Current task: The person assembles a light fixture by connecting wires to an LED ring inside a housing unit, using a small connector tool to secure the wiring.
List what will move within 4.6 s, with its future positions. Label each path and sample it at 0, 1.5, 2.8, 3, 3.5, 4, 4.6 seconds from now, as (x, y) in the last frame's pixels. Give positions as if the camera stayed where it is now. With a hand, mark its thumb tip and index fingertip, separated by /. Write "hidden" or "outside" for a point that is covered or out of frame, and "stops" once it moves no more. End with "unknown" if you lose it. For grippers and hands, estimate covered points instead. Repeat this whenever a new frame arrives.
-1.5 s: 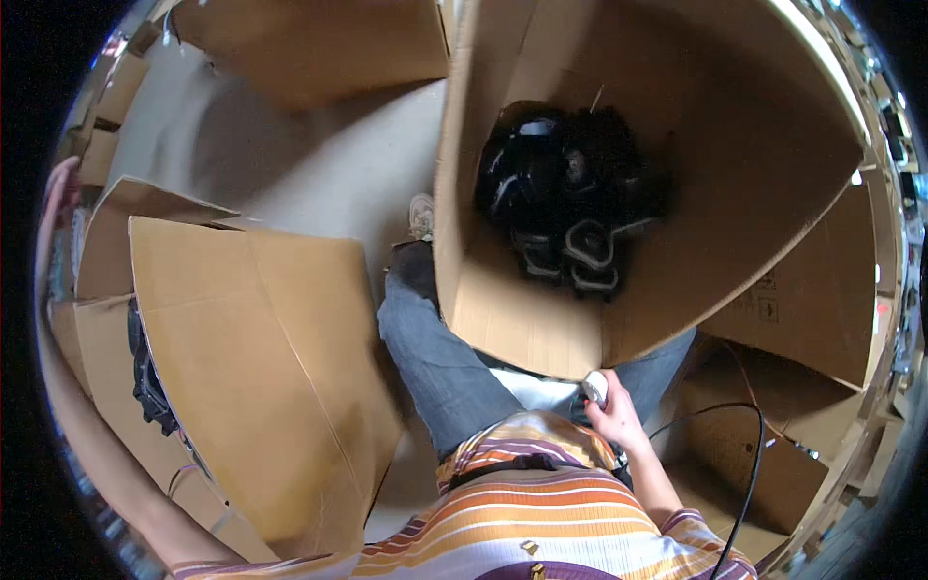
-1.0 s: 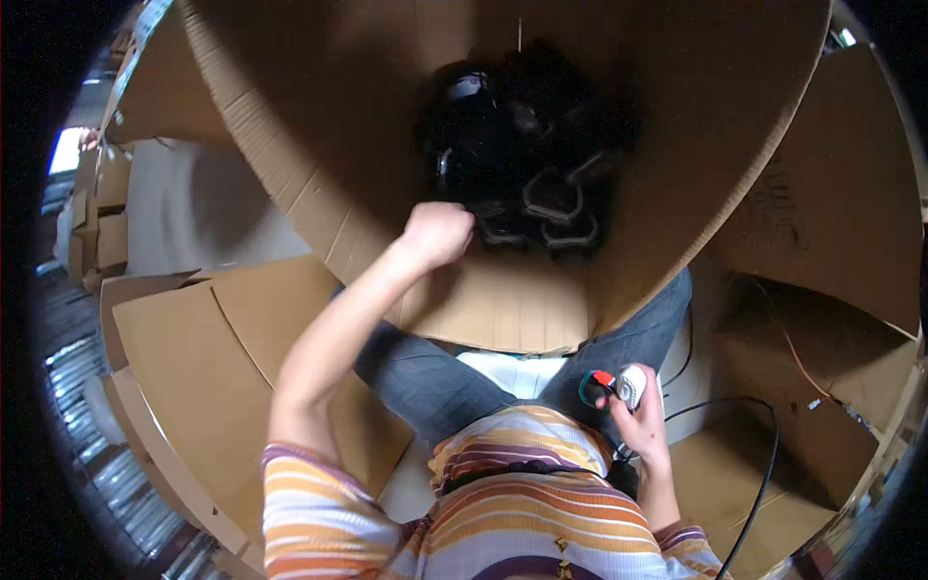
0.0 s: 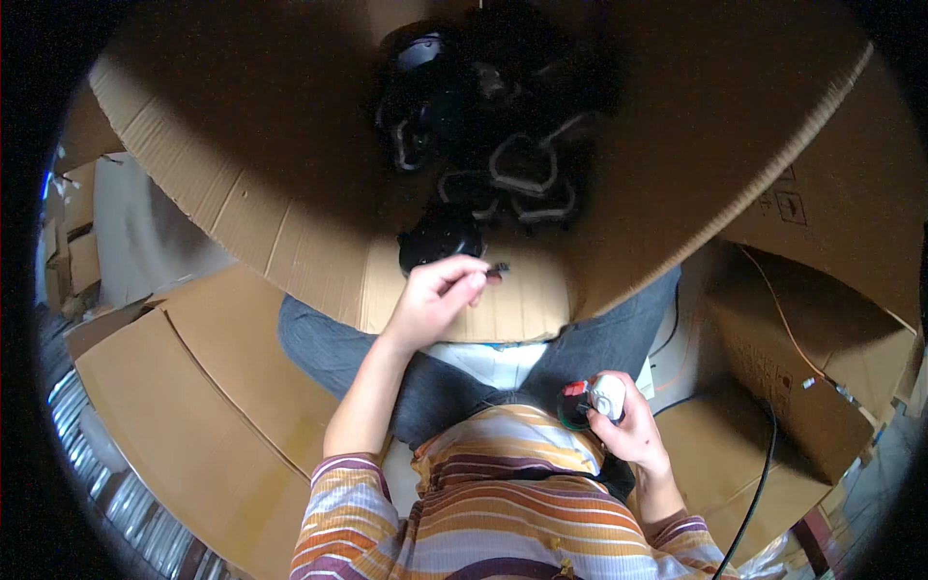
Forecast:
white test switch with wires: (608, 397) (630, 427) (682, 451) (685, 442) (690, 439) (700, 434) (696, 425)
black LED ring lamp: (439, 242) hidden (562, 318) (568, 330) (588, 336) (566, 322) (560, 322)
left hand: (482, 279)/(495, 276) (509, 344)/(517, 332) (662, 403)/(665, 396) (643, 418)/(649, 412) (640, 430)/(648, 427) (659, 430)/(660, 425) (649, 430)/(653, 423)
right hand: (592, 413)/(598, 382) (617, 437)/(623, 406) (658, 458)/(671, 440) (660, 455)/(671, 431) (667, 450)/(680, 427) (683, 446)/(693, 419) (688, 427)/(689, 411)

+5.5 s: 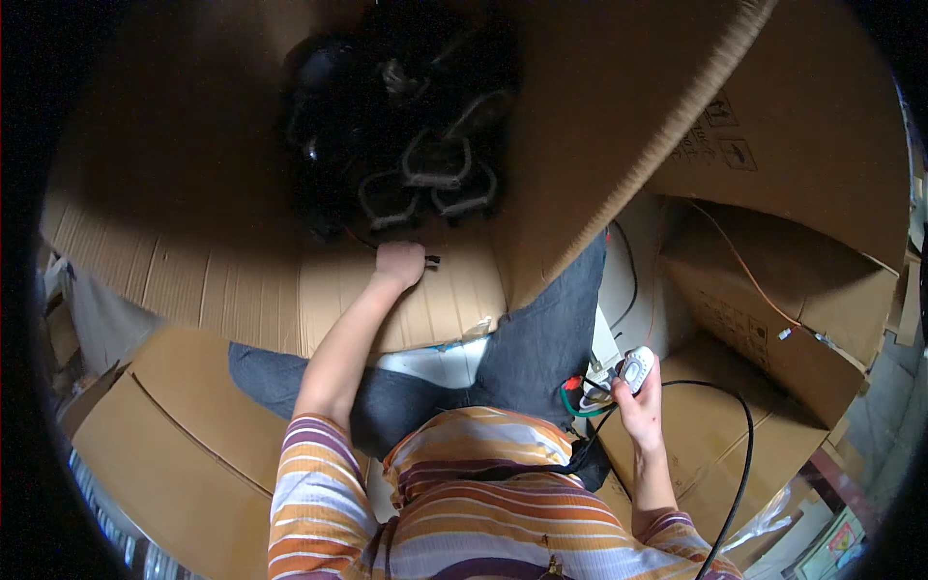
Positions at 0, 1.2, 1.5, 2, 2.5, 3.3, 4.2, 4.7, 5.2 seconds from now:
white test switch with wires: (634, 370) (604, 363) (590, 366) (554, 376) (536, 384) (515, 399) (547, 377) (535, 378) (543, 362)
black LED ring lamp: (322, 207) (313, 217) (320, 241) (368, 293) (398, 303) (400, 309) (371, 295) hidden hidden
black LED ring lamp: (389, 200) (388, 208) (387, 209) (440, 273) (475, 290) (481, 297) (445, 288) (359, 199) (357, 214)
left hand: (415, 257)/(410, 261) (413, 279)/(413, 270) (434, 305)/(441, 286) (478, 374)/(490, 354) (471, 408)/(489, 399) (472, 421)/(481, 415) (383, 356)/(396, 339) (334, 93)/(340, 95) (334, 75)/(327, 86)
right hand: (614, 383)/(627, 358) (590, 378)/(597, 348) (570, 384)/(581, 352) (540, 397)/(544, 365) (527, 408)/(523, 370) (518, 418)/(504, 385) (540, 389)/(541, 367) (531, 397)/(533, 364) (536, 382)/(541, 348)

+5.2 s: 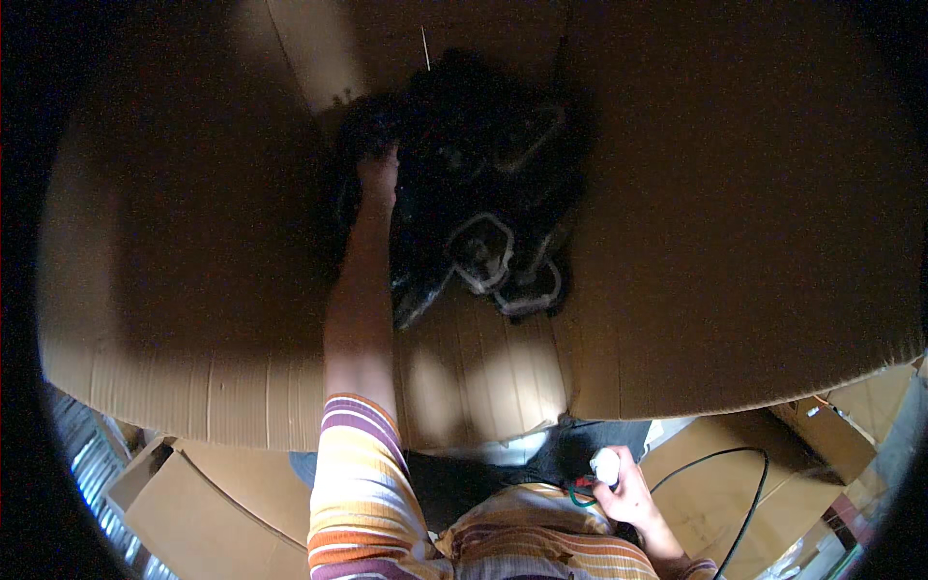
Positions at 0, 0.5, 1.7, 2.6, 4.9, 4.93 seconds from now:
white test switch with wires: (605, 465) (600, 468) (676, 509) (640, 532) (507, 472) (504, 472)
black LED ring lamp: hidden hidden (538, 444) (548, 451) (509, 508) (504, 509)
black LED ring lamp: (419, 294) (405, 318) (509, 469) (518, 473) (503, 554) (501, 554)
black LED ring lamp: (370, 128) (479, 277) (580, 446) (580, 447) (580, 533) (579, 533)
left hand: (389, 145)/(381, 153) (464, 337)/(474, 323) (609, 529)/(628, 520) (600, 546)/(606, 537) outside outside
right hand: (597, 483)/(603, 453) (589, 482)/(600, 452) (657, 524)/(667, 496) (635, 548)/(634, 524) (509, 483)/(521, 468) (508, 483)/(520, 468)

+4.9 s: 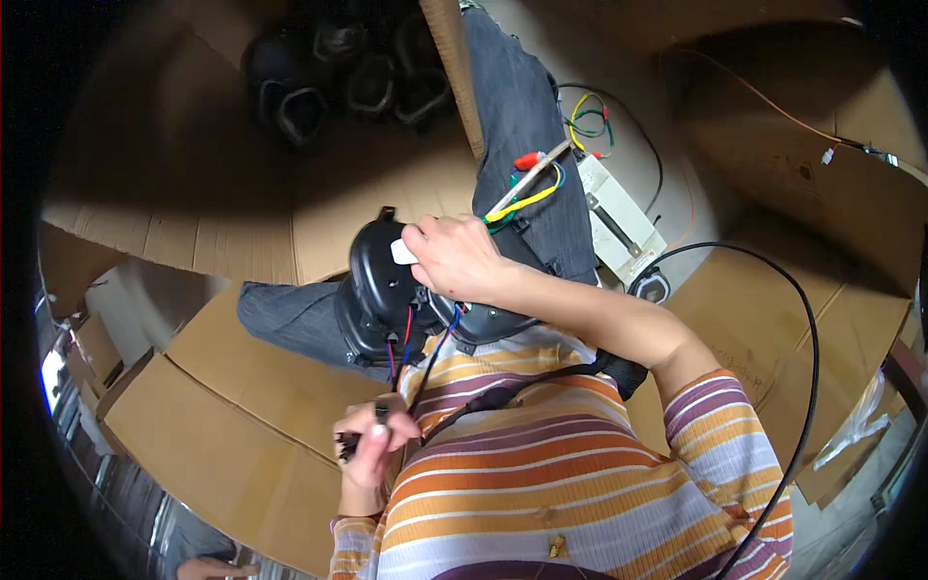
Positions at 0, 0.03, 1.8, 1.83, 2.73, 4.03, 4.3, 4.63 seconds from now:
white test switch with wires: (406, 252) (404, 254) (403, 247) (405, 246) (410, 234) (410, 242) (431, 219) (536, 166)
black LED ring lamp: (384, 271) (379, 273) (419, 230) (420, 229) (413, 214) (382, 224) (300, 217) (247, 189)
black LED ring lamp: (367, 325) (365, 326) (357, 255) (358, 252) (353, 247) (341, 253) (273, 266) (257, 224)
black LED ring lamp: (489, 297) (489, 298) (487, 293) (488, 293) (484, 299) (457, 280) (371, 230) (264, 136)
left hand: (374, 431)/(410, 428) (371, 434)/(407, 431) (450, 345)/(430, 306) (449, 340)/(433, 305) (431, 300)/(429, 296) (299, 349)/(331, 330) (221, 359)/(259, 308) (226, 247)/(245, 218)
right hand: (418, 271)/(420, 243) (418, 272)/(420, 245) (397, 261)/(408, 235) (398, 260)/(409, 234) (401, 247)/(415, 223) (399, 255)/(410, 229) (412, 235)/(420, 205) (507, 189)/(512, 155)

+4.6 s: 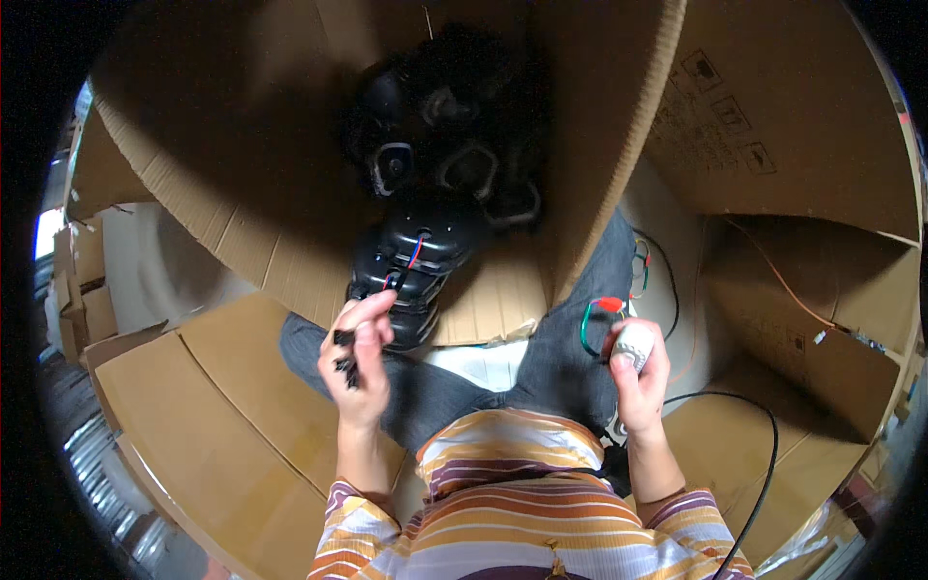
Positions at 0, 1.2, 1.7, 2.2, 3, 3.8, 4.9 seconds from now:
white test switch with wires: (632, 347) (629, 332) (618, 346) (617, 385) (668, 429) (641, 435) (733, 402)
black LED ring lamp: (399, 275) hidden hidden (332, 319) (470, 327) (472, 323) (491, 312)
black LED ring lamp: (402, 315) hidden hidden (410, 345) (506, 369) (511, 360) (528, 379)
black LED ring lamp: (432, 232) (460, 222) (425, 213) (400, 303) (510, 324) (507, 323) hidden
black LED ring lamp: hidden (394, 93) (372, 172) (370, 274) (535, 312) (535, 309) (568, 295)
left hand: (363, 323)/(385, 299) (427, 103)/(437, 109) (387, 189)/(384, 174) (397, 324)/(382, 297) (590, 445)/(600, 443) (585, 449)/(583, 450) (673, 427)/(668, 414)
right hand: (608, 357)/(617, 331) (615, 345)/(621, 335) (602, 362)/(608, 344) (601, 403)/(603, 371) (645, 447)/(652, 411) (636, 450)/(634, 419) (746, 404)/(735, 383)

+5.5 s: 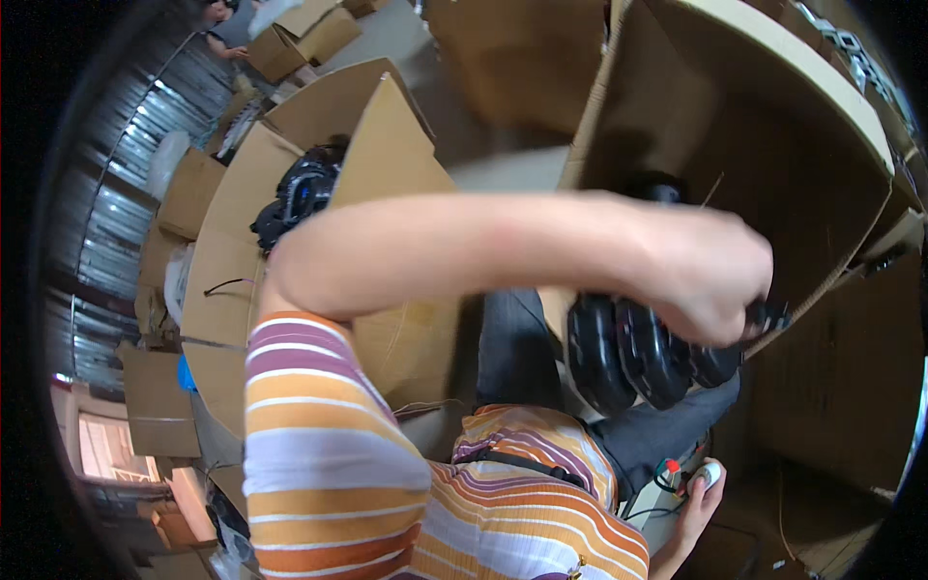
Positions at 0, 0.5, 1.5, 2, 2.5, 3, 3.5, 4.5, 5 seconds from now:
white test switch with wires: (706, 476) (698, 437) (693, 452) (693, 461) (690, 452) (688, 448) (690, 441) (707, 427) (717, 428)
black LED ring lamp: (652, 352) (213, 177) hidden hidden hidden hidden hidden hidden hidden
black LED ring lamp: (599, 355) (180, 188) hidden hidden hidden hidden hidden hidden hidden
black LED ring lamp: (706, 355) (276, 152) hidden hidden hidden hidden hidden hidden hidden
black LED ring lamp: (710, 314) (710, 314) (710, 314) (710, 314) (710, 314) (711, 318) (664, 344) (687, 331) (668, 351)
right hand: (700, 477)/(706, 463) (683, 450)/(693, 428) (679, 454)/(692, 438) (680, 461)/(694, 450) (678, 454)/(691, 444) (679, 450)/(687, 441) (680, 445)/(689, 434) (691, 429)/(702, 416) (695, 431)/(710, 411)

